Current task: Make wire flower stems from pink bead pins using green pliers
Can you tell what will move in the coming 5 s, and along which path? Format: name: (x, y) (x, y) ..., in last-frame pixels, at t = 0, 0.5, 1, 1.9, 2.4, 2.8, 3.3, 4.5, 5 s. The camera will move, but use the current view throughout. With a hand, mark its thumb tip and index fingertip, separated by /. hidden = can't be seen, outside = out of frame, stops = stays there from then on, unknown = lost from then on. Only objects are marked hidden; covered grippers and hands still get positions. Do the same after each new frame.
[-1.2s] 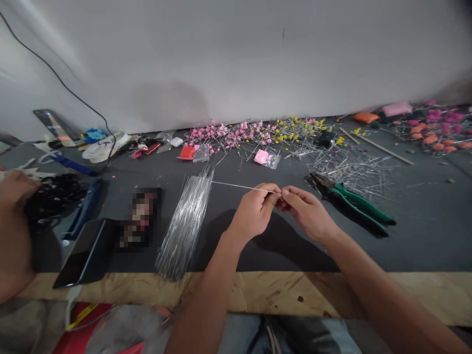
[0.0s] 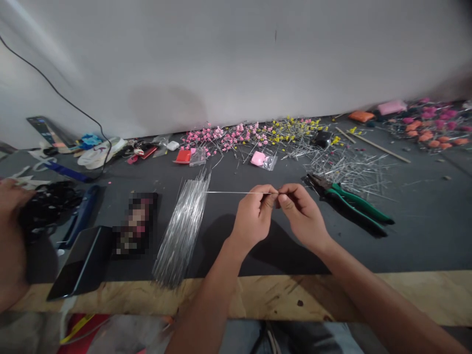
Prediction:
thin silver wire: (245, 193) (244, 193) (247, 195) (270, 157) (265, 155) (255, 162) (241, 179) (241, 185) (239, 186)
left hand: (276, 195)/(280, 203) (276, 196)/(280, 206) (279, 199)/(284, 201) (276, 162)/(277, 163) (269, 162)/(271, 160) (263, 169)/(264, 168) (266, 189)/(267, 189) (267, 195)/(266, 196) (263, 200)/(263, 199)
right hand: (282, 197)/(280, 197) (281, 192)/(280, 199) (281, 194)/(285, 203) (284, 162)/(283, 154) (277, 155)/(277, 159) (268, 163)/(268, 165) (274, 184)/(271, 183) (272, 193)/(265, 194) (269, 196)/(264, 200)

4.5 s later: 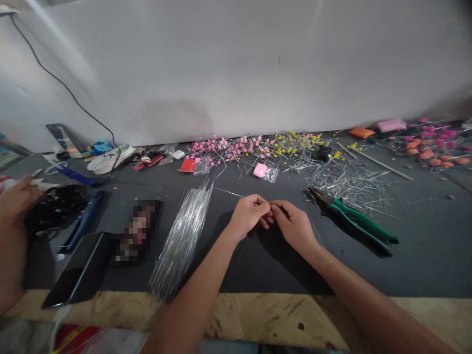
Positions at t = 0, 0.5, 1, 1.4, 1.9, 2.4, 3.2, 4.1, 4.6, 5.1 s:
thin silver wire: (244, 197) (242, 198) (240, 202) (242, 203) (243, 205) (239, 203) (238, 203) (240, 207) stops
left hand: (270, 208)/(269, 208) (265, 212)/(265, 212) (264, 215)/(262, 216) (265, 218)/(263, 218) (268, 218)/(266, 218) (264, 211)/(260, 214) (265, 208)/(261, 210) (269, 211)/(267, 212) stops
right hand: (275, 206)/(268, 207) (271, 209)/(266, 212) (268, 214)/(269, 222) (269, 216)/(272, 223) (271, 217)/(275, 223) (269, 215)/(264, 208) (268, 210)/(266, 207) (270, 205)/(270, 213) stops

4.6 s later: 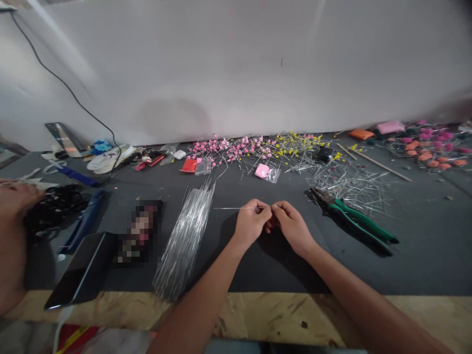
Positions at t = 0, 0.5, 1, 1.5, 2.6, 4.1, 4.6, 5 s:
thin silver wire: (243, 207) (244, 209) (243, 205) (244, 209) (251, 206) (261, 218) (264, 206) (265, 200)
left hand: (271, 210)/(269, 212) (272, 212)/(270, 214) (269, 208)/(267, 209) (274, 209)/(272, 210) (272, 208)/(267, 214) (274, 212)/(281, 210) (272, 207)/(272, 206) (272, 204)/(272, 210)

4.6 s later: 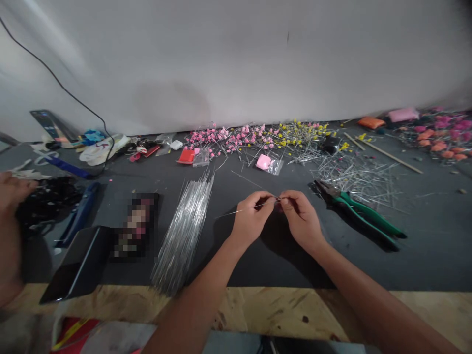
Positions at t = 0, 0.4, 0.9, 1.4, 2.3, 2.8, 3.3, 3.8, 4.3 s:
left hand: (274, 201)/(274, 200) (274, 198)/(274, 204) (276, 201)/(274, 205) (277, 204)/(275, 210) (277, 204)/(275, 208) (275, 202)/(273, 206) (269, 202)/(269, 206) stops
right hand: (284, 202)/(281, 199) (280, 203)/(276, 201) (281, 206)/(276, 203) (281, 210)/(278, 206) (282, 209)/(280, 207) (278, 208)/(275, 204) (273, 205)/(268, 202) stops

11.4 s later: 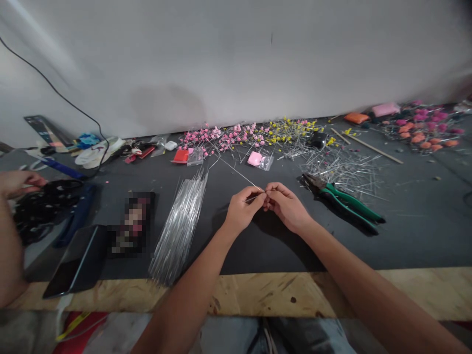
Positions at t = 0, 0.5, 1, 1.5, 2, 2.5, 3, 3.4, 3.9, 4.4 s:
thin silver wire: (257, 188) (265, 198) (266, 203) (263, 208) (263, 192) (261, 195) (260, 197) (271, 209) (265, 210) (261, 207)
left hand: (265, 197)/(266, 196) (263, 196)/(265, 185) (264, 199)/(269, 194) (262, 195)/(265, 195) (262, 195)/(264, 197) (262, 197)/(261, 197) (259, 197)/(259, 198) (262, 199)/(268, 203) (261, 195)/(263, 193) (262, 195)/(264, 193)
right hand: (267, 193)/(268, 193) (274, 198)/(275, 196) (266, 198)/(263, 200) (266, 194)/(265, 200) (264, 194)/(263, 194) (265, 193)/(264, 194) (266, 198)/(261, 197) (268, 197)/(267, 200) (265, 198)/(265, 199) (264, 197)/(263, 202)

